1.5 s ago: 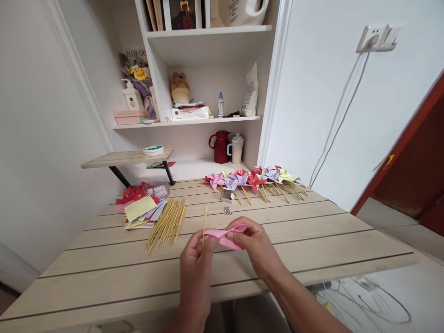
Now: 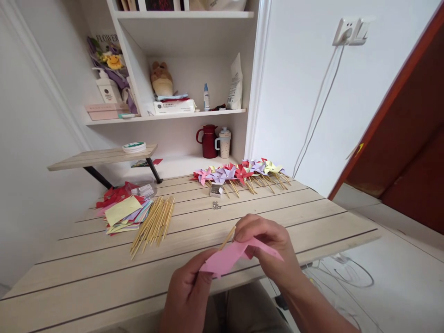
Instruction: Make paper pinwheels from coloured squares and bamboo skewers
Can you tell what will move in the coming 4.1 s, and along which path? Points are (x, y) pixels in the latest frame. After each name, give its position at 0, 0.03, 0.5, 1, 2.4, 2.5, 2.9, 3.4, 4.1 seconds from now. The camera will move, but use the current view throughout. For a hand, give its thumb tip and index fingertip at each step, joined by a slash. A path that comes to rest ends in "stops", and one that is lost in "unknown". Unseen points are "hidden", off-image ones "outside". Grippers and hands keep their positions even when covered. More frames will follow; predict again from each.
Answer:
pink paper pinwheel piece: (234, 254) (235, 254) (230, 250) (237, 268) (227, 245) (228, 245) (212, 269) (214, 271) (215, 286)
bamboo skewer: (226, 240) (226, 240) (228, 237) (228, 256) (215, 248) (216, 247) (204, 237) (199, 247) (205, 254)
left hand: (213, 262)/(218, 260) (213, 262)/(218, 263) (215, 259)/(219, 281) (213, 286)/(224, 261) (200, 268)/(210, 251) (200, 268)/(210, 251) (195, 258)/(201, 245) (194, 261)/(198, 249) (199, 267)/(205, 256)
right hand: (243, 241)/(239, 244) (244, 241)/(239, 243) (240, 243)/(239, 239) (241, 247)/(246, 235) (252, 218)/(248, 212) (252, 215)/(248, 211) (244, 219)/(244, 213) (234, 285)/(221, 242) (224, 287)/(211, 272)

